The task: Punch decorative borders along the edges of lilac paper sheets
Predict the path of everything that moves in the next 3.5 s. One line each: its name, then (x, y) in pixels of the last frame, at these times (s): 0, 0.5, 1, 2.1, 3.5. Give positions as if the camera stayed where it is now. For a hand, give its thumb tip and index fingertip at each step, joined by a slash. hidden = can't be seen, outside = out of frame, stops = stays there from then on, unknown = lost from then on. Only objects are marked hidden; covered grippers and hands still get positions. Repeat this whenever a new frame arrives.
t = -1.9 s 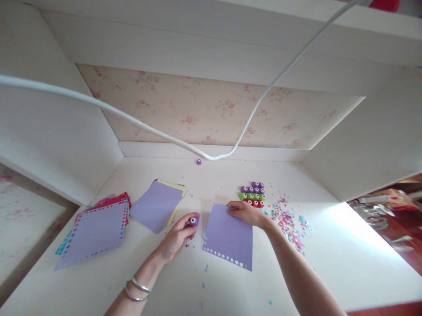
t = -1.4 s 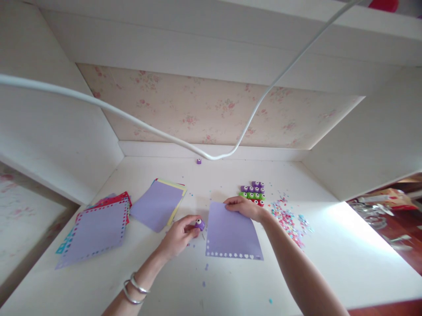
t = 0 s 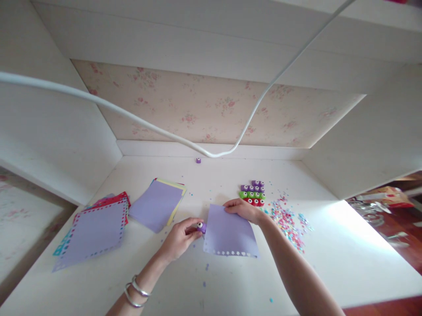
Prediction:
small purple craft punch: (200, 226) (203, 232) (206, 235) (207, 237) (200, 233)
left hand: (203, 233)/(205, 223) (204, 238)/(208, 230) (203, 241)/(211, 231) (206, 233)/(209, 231) (194, 236)/(201, 222)
right hand: (225, 211)/(223, 213) (224, 210)/(220, 210) (221, 233)/(214, 224) (219, 230)/(213, 221) (202, 241)/(194, 231)

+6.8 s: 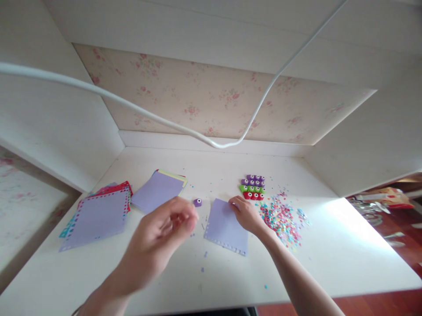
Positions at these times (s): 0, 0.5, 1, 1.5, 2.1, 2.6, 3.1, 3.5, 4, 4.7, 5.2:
lilac paper sheet with partly punched border: (227, 226) (232, 232) (226, 233) (228, 234) (231, 234) (231, 235) (228, 233) (224, 229) stops
small purple craft punch: (197, 203) (195, 201) (198, 213) (198, 215) (202, 221) (203, 222) stops
right hand: (233, 205)/(227, 205) (237, 209)/(231, 205) (226, 206)/(221, 208) (227, 208)/(222, 209) (228, 207)/(223, 208) (227, 208)/(222, 209) (226, 207)/(221, 207) (225, 221)/(219, 214) (224, 225)/(217, 216) stops

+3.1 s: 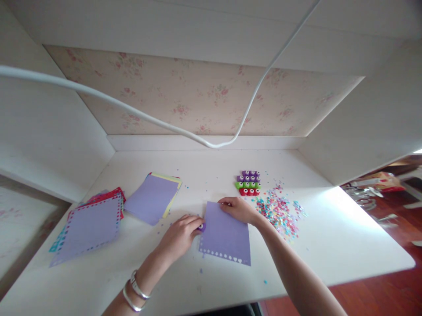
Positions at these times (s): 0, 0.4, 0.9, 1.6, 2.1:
right hand: (222, 205)/(217, 206) (221, 220)/(215, 213) (220, 224)/(213, 216) stops

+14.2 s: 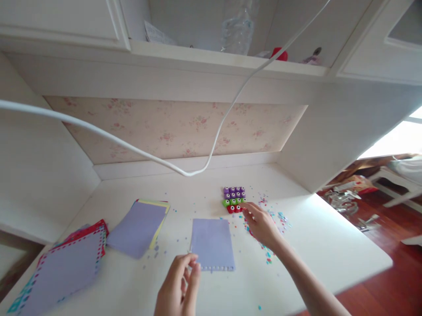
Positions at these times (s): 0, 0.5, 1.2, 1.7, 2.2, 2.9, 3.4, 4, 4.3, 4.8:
lilac paper sheet with partly punched border: (212, 244) (209, 245) (200, 242) (193, 232) (194, 233) (194, 231) (193, 234) (196, 251) (199, 230) (199, 241)
small red craft punch: (231, 209) (231, 211) (228, 239) (219, 245) (218, 246) (213, 249) (216, 253) (215, 243) (216, 237) (221, 241)
left hand: (198, 270)/(195, 258) (195, 258)/(190, 239) (187, 247)/(185, 248) (182, 242)/(178, 242) (183, 243)/(179, 243) (186, 245)/(183, 241) (184, 245)/(185, 246) (175, 238)/(183, 235) (198, 267)/(201, 252) (199, 243)/(199, 245)
right hand: (246, 213)/(239, 207) (234, 213)/(229, 209) (232, 240)/(228, 231) (220, 247)/(217, 237) (220, 246)/(217, 238) (214, 250)/(210, 241) (216, 254)/(213, 249) (214, 251)/(210, 242) (215, 242)/(212, 234) (219, 246)/(219, 238)

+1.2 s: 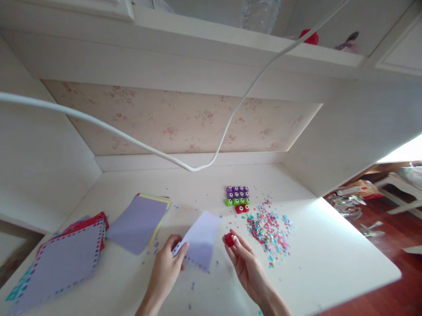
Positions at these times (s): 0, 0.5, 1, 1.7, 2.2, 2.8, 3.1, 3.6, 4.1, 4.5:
lilac paper sheet with partly punched border: (200, 240) (194, 229) (194, 230) (195, 228) (193, 231) (196, 250) (200, 228) (200, 238) (196, 230) (197, 233)
small red craft punch: (229, 239) (220, 244) (219, 245) (214, 248) (217, 252) (216, 242) (218, 236) (223, 240) (221, 246) (220, 247)
left hand: (188, 245)/(185, 245) (182, 240)/(178, 239) (184, 242)/(180, 241) (187, 243)/(184, 239) (184, 243)/(186, 243) (176, 237)/(184, 234) (199, 269)/(202, 252) (200, 242)/(200, 243) (196, 242)/(197, 240) (196, 243)/(197, 241)
right hand: (235, 241)/(230, 231) (222, 247)/(219, 237) (222, 246)/(219, 238) (216, 251)/(212, 240) (218, 255)/(215, 249) (217, 252)/(212, 242) (217, 243)/(215, 234) (222, 247)/(221, 238) (224, 248)/(218, 241) (223, 250)/(219, 242)

